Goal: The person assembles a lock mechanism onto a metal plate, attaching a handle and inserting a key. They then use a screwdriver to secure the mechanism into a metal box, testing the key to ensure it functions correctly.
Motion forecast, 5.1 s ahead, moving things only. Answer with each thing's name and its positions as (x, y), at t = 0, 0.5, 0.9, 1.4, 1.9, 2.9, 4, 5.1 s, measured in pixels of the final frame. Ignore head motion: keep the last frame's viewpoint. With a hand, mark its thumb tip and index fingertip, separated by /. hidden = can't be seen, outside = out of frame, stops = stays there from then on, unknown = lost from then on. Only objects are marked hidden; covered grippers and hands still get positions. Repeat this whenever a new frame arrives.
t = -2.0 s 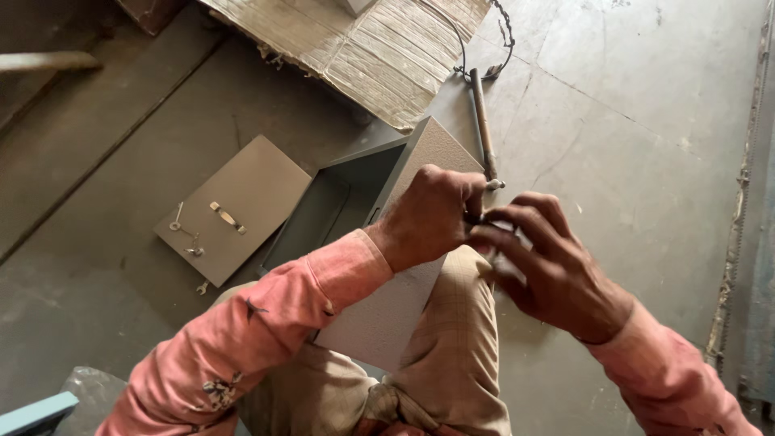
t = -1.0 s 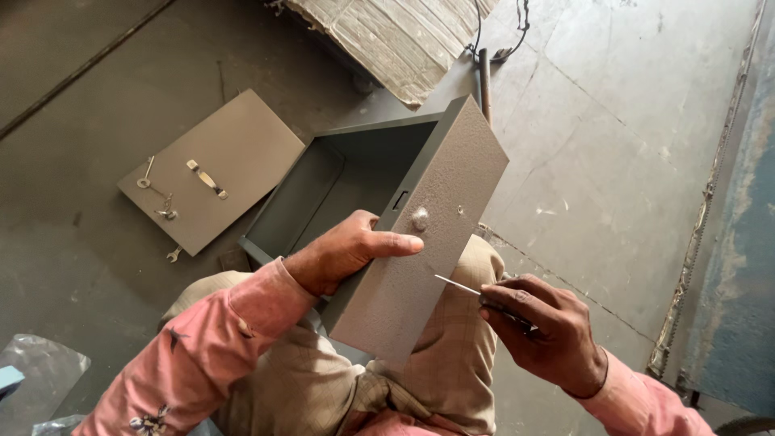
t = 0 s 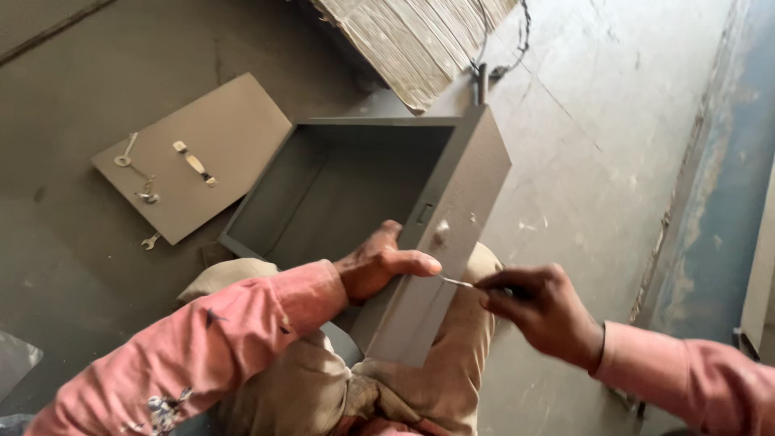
grey metal drawer box: (381, 218) (380, 216) (367, 225) (378, 222) (372, 224) (370, 220) (369, 220) (376, 214)
T-handle tap wrench: (484, 288) (479, 288) (487, 294) (475, 281) (473, 285) (470, 274) (488, 280) (498, 266)
left hand: (431, 263)/(421, 241) (442, 264)/(425, 239) (437, 260)/(445, 250) (439, 249)/(439, 232) (436, 250)/(451, 244) (430, 245)/(440, 234) (425, 244)/(439, 237) (428, 235)/(420, 217)
right hand: (482, 304)/(473, 291) (489, 309)/(475, 286) (491, 309)/(488, 281) (490, 311)/(480, 285) (499, 296)/(493, 264) (482, 314)/(474, 282) (535, 312)/(513, 289) (524, 273)/(530, 265)

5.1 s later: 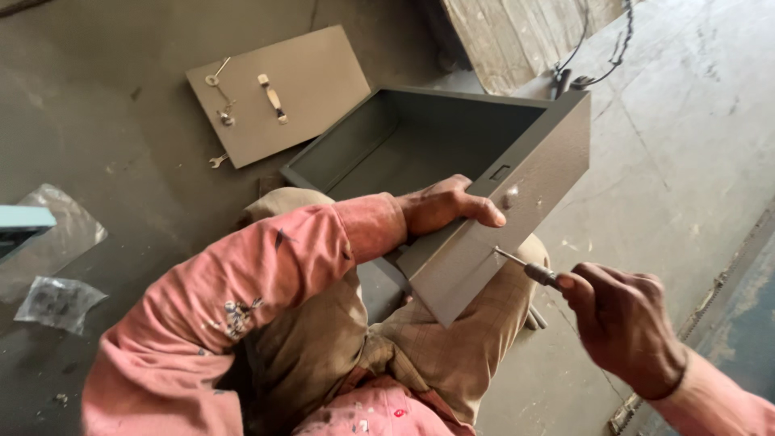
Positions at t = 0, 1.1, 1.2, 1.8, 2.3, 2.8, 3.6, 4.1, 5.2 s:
right hand: (568, 289)/(573, 285) (564, 277)/(578, 281) (566, 288)/(584, 263) (581, 293)/(583, 292) (565, 303)/(600, 285) (581, 303)/(585, 278) (589, 279)/(596, 269) (589, 266)/(592, 285) (602, 266)/(591, 264)

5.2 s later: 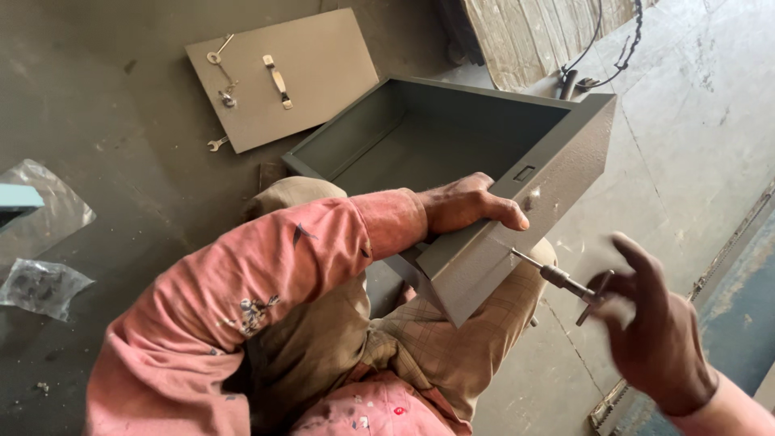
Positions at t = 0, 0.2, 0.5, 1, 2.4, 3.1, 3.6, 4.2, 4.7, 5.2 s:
T-handle tap wrench: (557, 277) (555, 280) (557, 284) (550, 283) (558, 309) (586, 317) (588, 318) (597, 325) (608, 325) (580, 331)
left hand: (519, 223)/(501, 204) (521, 224)/(503, 209) (522, 226)/(502, 207) (516, 214)/(495, 156) (527, 285)/(520, 268) (506, 297)/(529, 281) (533, 319)/(562, 281) (502, 309)/(532, 304) (509, 306)/(532, 299) (505, 297)/(514, 301)
right hand: (609, 280)/(595, 276) (576, 316)/(595, 279) (590, 315)/(605, 283) (561, 314)/(582, 280) (532, 315)/(566, 286) (549, 314)/(561, 308) (550, 311)/(559, 302) (557, 311)/(563, 317) (573, 310)/(573, 323) (564, 313)/(575, 321)

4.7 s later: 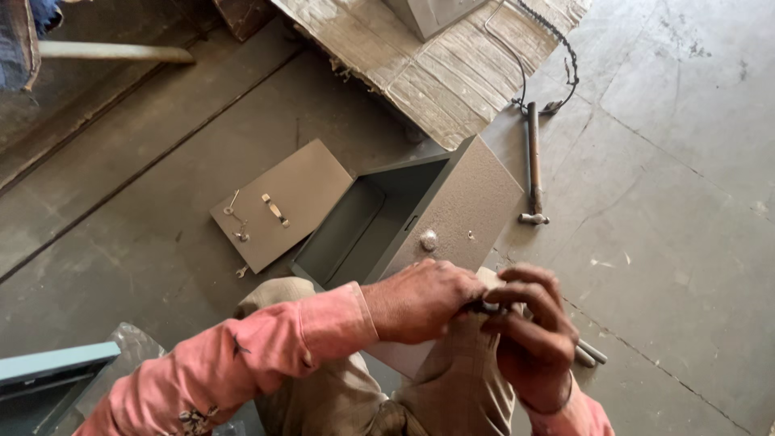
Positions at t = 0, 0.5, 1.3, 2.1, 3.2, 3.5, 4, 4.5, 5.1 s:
grey metal drawer box: (409, 233) (409, 233) (409, 233) (409, 233) (380, 213) (337, 204) (246, 261) (246, 264) (254, 258)
T-handle tap wrench: (489, 306) (477, 321) (471, 301) (523, 305) (465, 311) (453, 312) stops
wooden mallet: (581, 356) (581, 356) (581, 356) (581, 356) (581, 356) (581, 356) (458, 257) (459, 267) (455, 263)
flat-headed steel wrench: (591, 351) (591, 351) (591, 351) (591, 351) (591, 351) (591, 351) (591, 351) (507, 276) (519, 293)
left hand: (464, 322)/(478, 308) (457, 316)/(469, 316) (460, 306)/(484, 270) (373, 222)/(366, 203) (356, 179)/(379, 174) (249, 180)/(264, 179) (268, 366)/(251, 375) stops
right hand: (482, 305)/(481, 316) (488, 310)/(490, 313) (478, 328)/(486, 301) (531, 309)/(527, 308) (431, 283)/(431, 281) (462, 287)/(461, 284) (496, 306)/(507, 290) (492, 294)/(495, 286) (449, 306)/(467, 303)

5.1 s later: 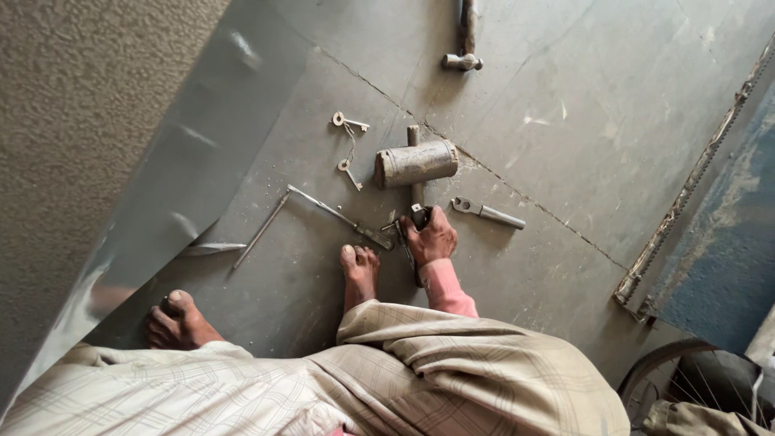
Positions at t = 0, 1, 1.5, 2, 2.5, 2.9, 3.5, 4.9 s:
grey metal drawer box: (121, 157) (118, 182) (182, 125) (180, 135) (278, 324) stops
wooden mallet: (417, 170) (551, 151) stops
flat-headed steel wrench: (487, 212) (481, 215) (473, 226) (465, 255) stops
chrome pull handle: hidden hidden hidden (437, 290) (495, 254) (461, 328) (298, 238) (320, 248)
left hand: (174, 298)/(160, 309) (185, 299)/(167, 312) (174, 308)/(156, 308) (181, 287)/(169, 280) (359, 357)/(341, 328) outside (312, 227)/(308, 195) (341, 230)/(339, 203)
right hand: (404, 221)/(425, 218) (470, 204)/(474, 207) (490, 236)/(499, 232) (440, 295)/(442, 291) (472, 266)/(473, 266) (394, 352)/(391, 353) (464, 304)/(461, 290) (380, 197)/(371, 187)

